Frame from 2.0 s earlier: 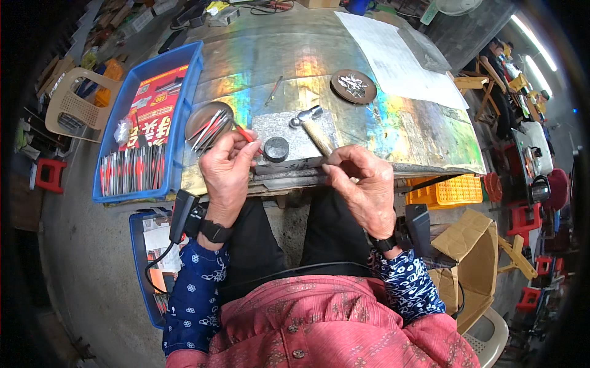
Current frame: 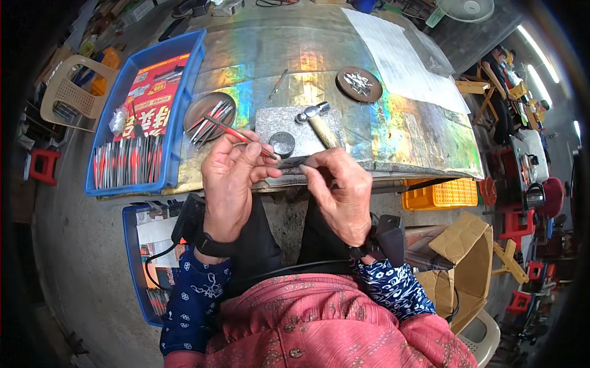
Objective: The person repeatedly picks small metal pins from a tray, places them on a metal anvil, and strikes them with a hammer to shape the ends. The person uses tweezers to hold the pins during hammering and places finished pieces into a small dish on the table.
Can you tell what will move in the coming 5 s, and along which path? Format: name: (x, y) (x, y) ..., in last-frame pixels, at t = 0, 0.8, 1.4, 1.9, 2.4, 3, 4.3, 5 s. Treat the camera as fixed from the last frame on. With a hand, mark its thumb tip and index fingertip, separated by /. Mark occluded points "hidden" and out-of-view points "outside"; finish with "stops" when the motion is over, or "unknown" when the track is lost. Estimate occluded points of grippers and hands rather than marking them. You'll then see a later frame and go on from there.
ball-peen hammer with wooden handle: (323, 131) (323, 131) (323, 131) (328, 130) (350, 125) (344, 121) (358, 107) (337, 131)
red and black tweezers: (238, 135) (253, 125) (255, 124) (282, 131) (286, 131) (288, 131) (288, 129) (200, 126)
left hand: (253, 143)/(256, 135) (264, 129)/(264, 124) (268, 131)/(269, 127) (282, 140)/(280, 131) (283, 139)/(282, 130) (284, 140)/(282, 130) (283, 139)/(282, 128) (210, 134)/(212, 126)
right hand: (308, 167)/(312, 165) (322, 166)/(328, 162) (329, 170)/(335, 162) (347, 161)/(350, 134) (374, 171)/(380, 142) (377, 167)/(377, 136) (388, 152)/(387, 128) (358, 161)/(358, 136)

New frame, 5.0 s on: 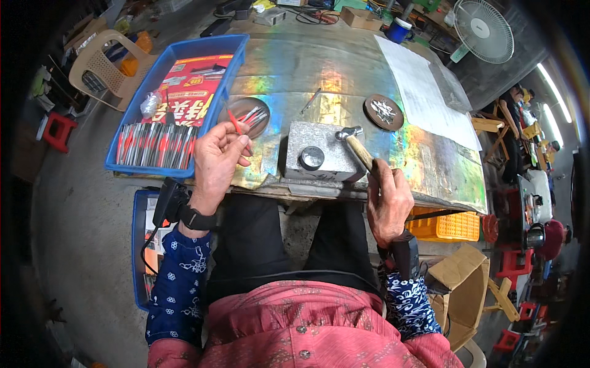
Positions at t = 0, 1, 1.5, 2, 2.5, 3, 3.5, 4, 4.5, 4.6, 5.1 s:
red and black tweezers: hidden hidden hidden hidden hidden hidden (237, 133) (280, 135) (280, 138) (287, 137) (276, 136)
left hand: (245, 136)/(249, 128) (207, 131)/(212, 120) (176, 141)/(176, 122) (166, 141)/(168, 119) (160, 144)/(154, 139) (154, 126)/(147, 119) (230, 122)/(233, 113) (278, 130)/(280, 121) (288, 147)/(288, 141) (293, 148)/(292, 141) (290, 148)/(294, 139)
right hand: (375, 182)/(379, 159) (359, 184)/(369, 158) (360, 185)/(369, 159) (374, 175)/(380, 162) (399, 153)/(401, 143) (400, 171)/(400, 156) (401, 179)/(403, 170) (396, 180)/(397, 176) (396, 179)/(401, 175) (400, 180)/(404, 176) (391, 182)/(387, 173)

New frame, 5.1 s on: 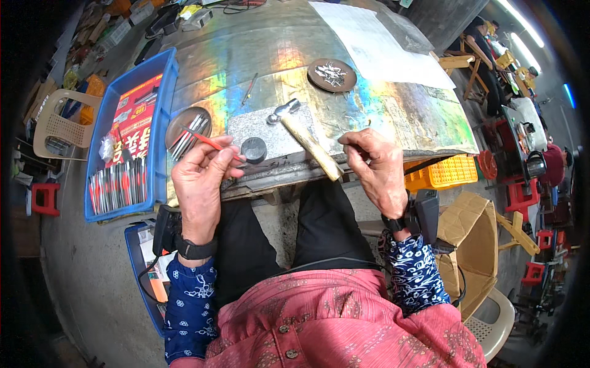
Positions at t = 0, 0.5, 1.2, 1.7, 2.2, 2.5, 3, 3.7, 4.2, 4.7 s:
ball-peen hammer with wooden handle: (304, 139) (304, 139) (304, 139) (304, 139) (304, 139) (304, 139) (299, 131) (298, 130) (301, 128) (314, 118)
red and black tweezers: (210, 143) (233, 163) (234, 168) (227, 170) (227, 168) (215, 150) (227, 133) (229, 134) (249, 140) (256, 136)
small metal pin: (336, 140) (277, 188) (277, 187) (274, 181) (266, 182) (253, 166) (251, 150) (251, 151) hidden hidden
left hand: (228, 149)/(230, 138) (242, 169)/(250, 155) (240, 175)/(249, 161) (243, 176)/(250, 164) (241, 174)/(247, 165) (230, 156)/(235, 148) (241, 139)/(243, 133) (244, 140)/(244, 135) (253, 147)/(250, 140) (257, 146)/(254, 141)
right hand: (352, 149)/(344, 141) (296, 180)/(293, 174) (283, 189)/(284, 187) (279, 185)/(282, 183) (272, 189)/(279, 185) (283, 177)/(288, 170) (319, 165)/(320, 139) (319, 166)/(318, 137) (325, 156)/(324, 130) (343, 168)/(344, 132)

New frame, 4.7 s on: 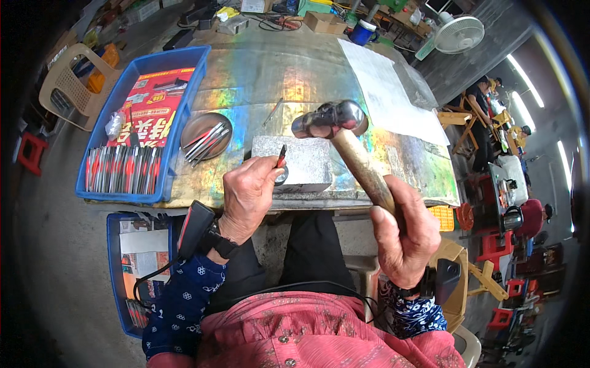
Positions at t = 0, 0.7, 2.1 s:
ball-peen hammer with wooden handle: (358, 163) (344, 153) (315, 168)
red and black tweezers: (280, 160) (283, 159) (200, 150)
left hand: (279, 169)/(278, 164) (279, 169)/(278, 161) (194, 162)/(195, 152)
right hand: (369, 206)/(377, 179) (373, 199)/(374, 169) (332, 199)/(334, 173)

